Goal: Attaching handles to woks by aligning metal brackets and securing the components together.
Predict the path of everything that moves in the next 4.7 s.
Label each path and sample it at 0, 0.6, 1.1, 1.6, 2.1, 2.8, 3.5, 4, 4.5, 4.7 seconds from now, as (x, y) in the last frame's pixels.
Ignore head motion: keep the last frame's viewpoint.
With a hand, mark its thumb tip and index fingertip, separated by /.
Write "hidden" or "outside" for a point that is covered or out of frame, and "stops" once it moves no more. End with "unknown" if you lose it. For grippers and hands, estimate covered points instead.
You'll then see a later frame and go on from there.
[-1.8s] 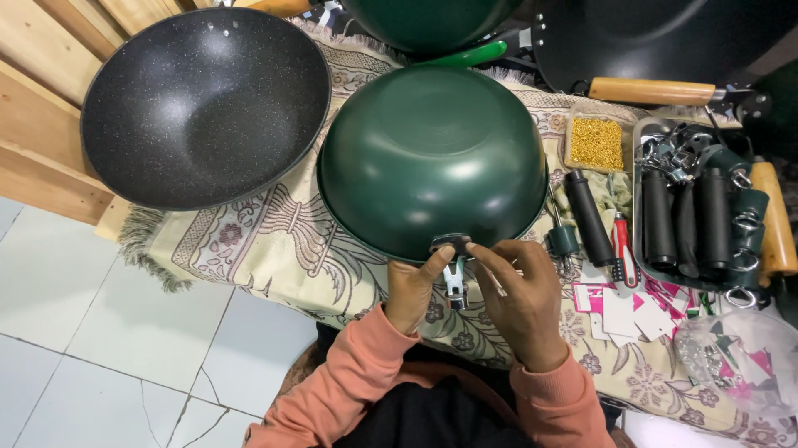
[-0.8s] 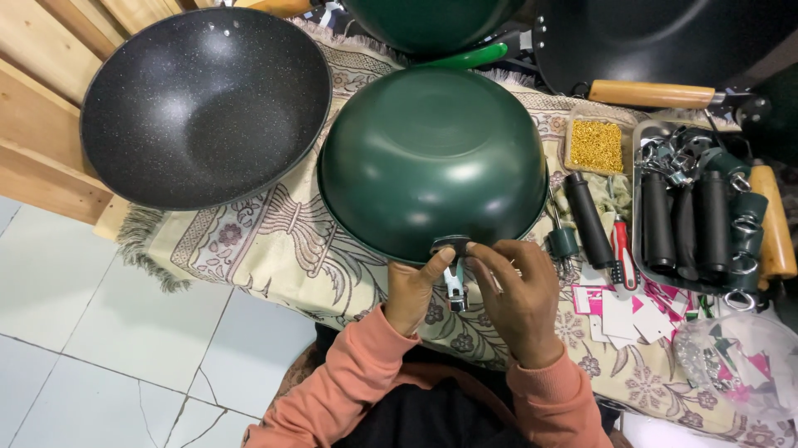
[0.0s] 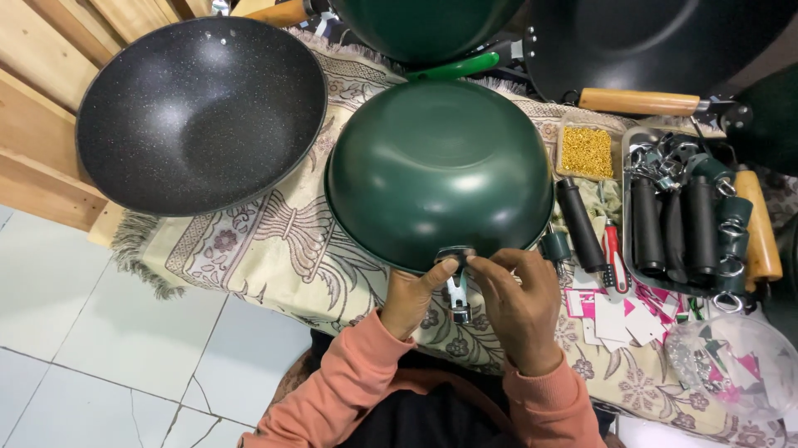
left hand: (459, 255)/(454, 233) (468, 258)/(465, 237) (467, 257)/(462, 232) (455, 260)/(454, 236) (450, 258)/(447, 230) (447, 253)/(448, 225) (447, 258)/(448, 231) (446, 255)/(444, 228) (445, 254)/(441, 225) (442, 248)/(438, 217)
right hand: (477, 263)/(471, 259) (479, 260)/(478, 259) (487, 262)/(484, 257) (484, 258)/(486, 254) (489, 256)/(490, 250) (484, 253)/(487, 251) (489, 252)/(485, 249) (479, 254)/(484, 248) (533, 256)/(535, 251) (574, 262)/(572, 257)

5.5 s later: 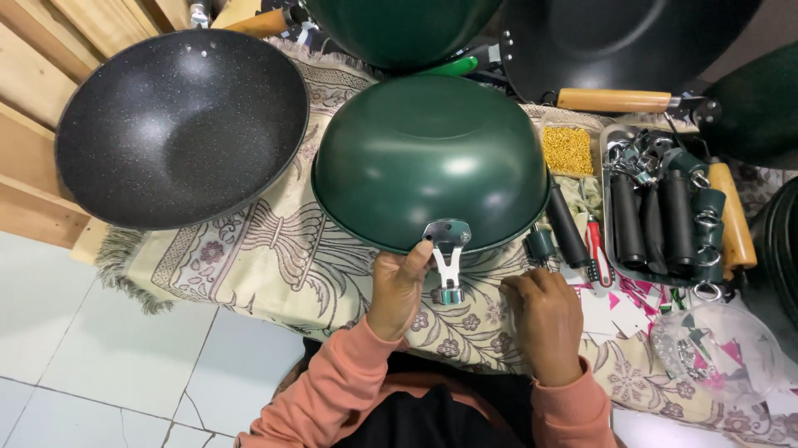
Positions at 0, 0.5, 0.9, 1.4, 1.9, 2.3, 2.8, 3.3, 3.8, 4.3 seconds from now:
chrome handle bracket: (448, 258) (457, 256) (458, 257) (461, 261) (459, 260) (459, 263) (456, 270) (464, 272) stops
left hand: (428, 246)/(430, 224) (439, 240)/(437, 221) (440, 244)/(431, 213) (440, 242)/(427, 209) (440, 247)/(426, 213) (440, 255)/(426, 226) (438, 255)/(421, 230) (445, 258)/(428, 226) (445, 263)/(425, 228) (440, 269)/(431, 237)
right hand: (502, 286)/(507, 283) (474, 260)/(482, 246) (440, 257)/(449, 219) (441, 239)/(445, 202) (446, 260)/(448, 213) (450, 261)/(453, 215) (467, 271)/(471, 256) (532, 288)/(530, 281) stops

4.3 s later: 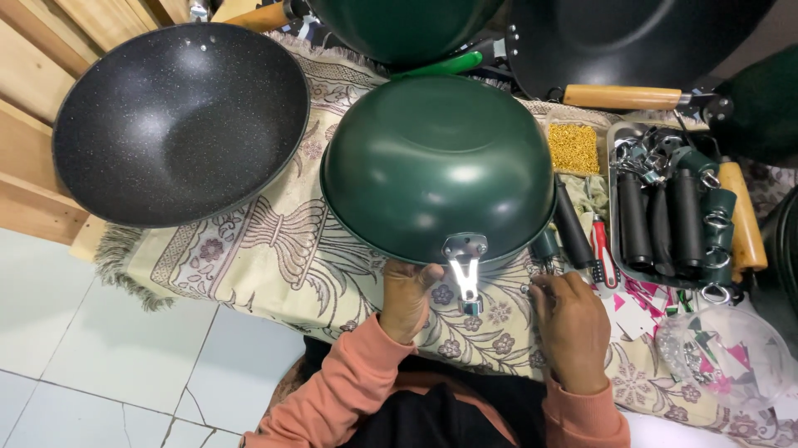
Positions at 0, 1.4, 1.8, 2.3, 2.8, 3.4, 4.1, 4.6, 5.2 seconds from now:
chrome handle bracket: (465, 270) (461, 285) (462, 288) (460, 286) (460, 287) (460, 286) (459, 282) (459, 279) (461, 286)
left hand: (441, 271)/(432, 237) (444, 255)/(437, 239) (441, 257)/(439, 241) (438, 255)/(438, 236) (437, 254)/(436, 231) (438, 254)/(434, 229) (438, 254)/(432, 225) (432, 254)/(426, 222) (432, 257)/(432, 229)
right hand: (534, 289)/(538, 279) (448, 261)/(444, 255) (441, 260)/(441, 255) (443, 261)/(434, 259) (446, 259)/(438, 261) (448, 262)/(441, 264) (467, 260)/(446, 262) (467, 259)/(451, 255) (449, 256)/(442, 263)

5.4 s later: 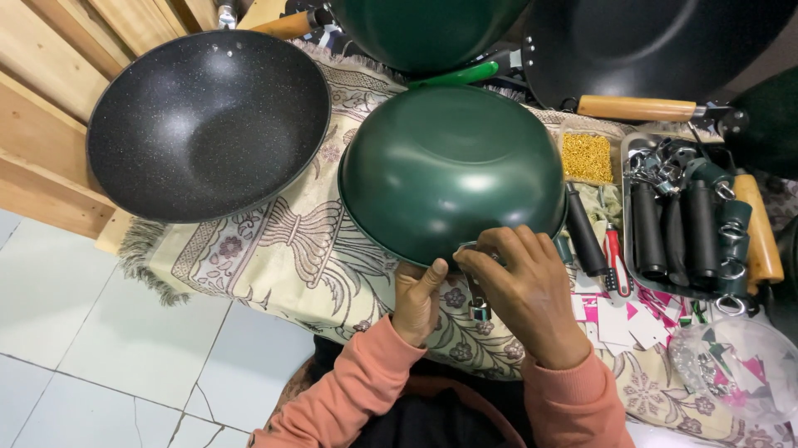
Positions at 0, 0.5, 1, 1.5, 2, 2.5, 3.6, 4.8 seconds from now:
chrome handle bracket: (475, 286) (475, 286) (475, 287) (473, 275) (464, 274) stops
left hand: (446, 255)/(446, 229) (445, 258)/(444, 229) (444, 258)/(443, 230) (432, 243)/(452, 249) (425, 254)/(435, 244) (420, 254)/(431, 242) (422, 256)/(436, 247) (426, 252)/(436, 233)
right hand: (463, 254)/(460, 259) (461, 253)/(462, 260) (461, 254)/(464, 260) (544, 250)/(540, 243) (548, 299)/(555, 297) (521, 293)/(522, 290) (458, 249)/(470, 238) (507, 270)/(513, 250)

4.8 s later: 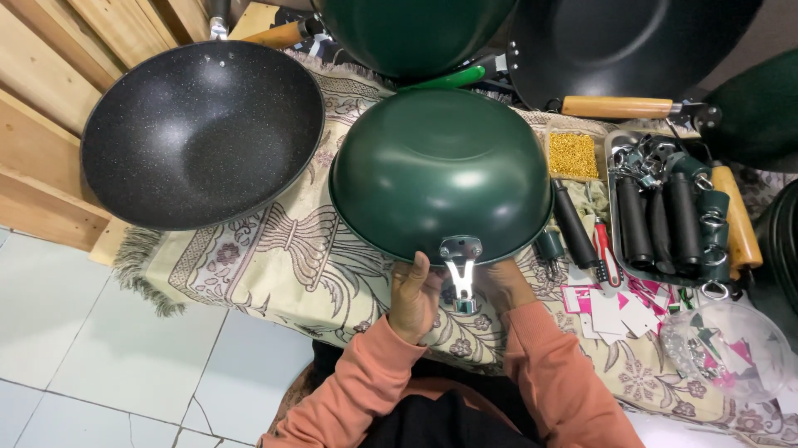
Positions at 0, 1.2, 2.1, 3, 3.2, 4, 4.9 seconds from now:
right hand: (500, 269)/(505, 250) (478, 279)/(481, 255) (533, 297)/(523, 280) (461, 249)/(461, 244) (462, 251)/(461, 247) (461, 248)/(461, 237) (463, 249)/(458, 243)

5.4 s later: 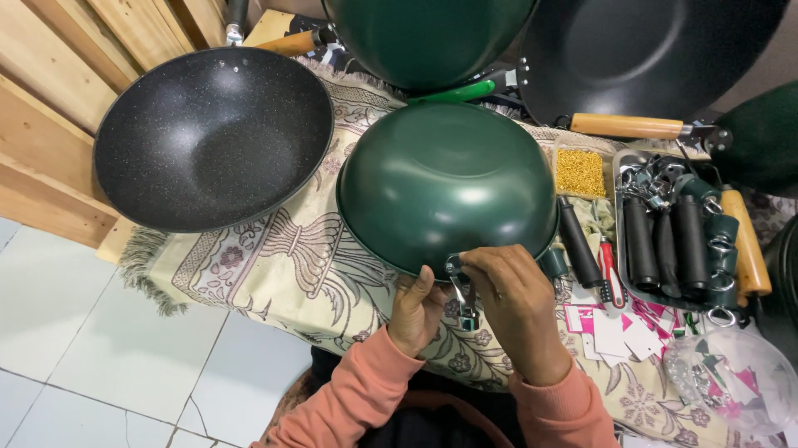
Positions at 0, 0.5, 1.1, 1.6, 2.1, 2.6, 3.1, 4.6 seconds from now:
left hand: (426, 261)/(438, 264) (425, 264)/(433, 241) stops

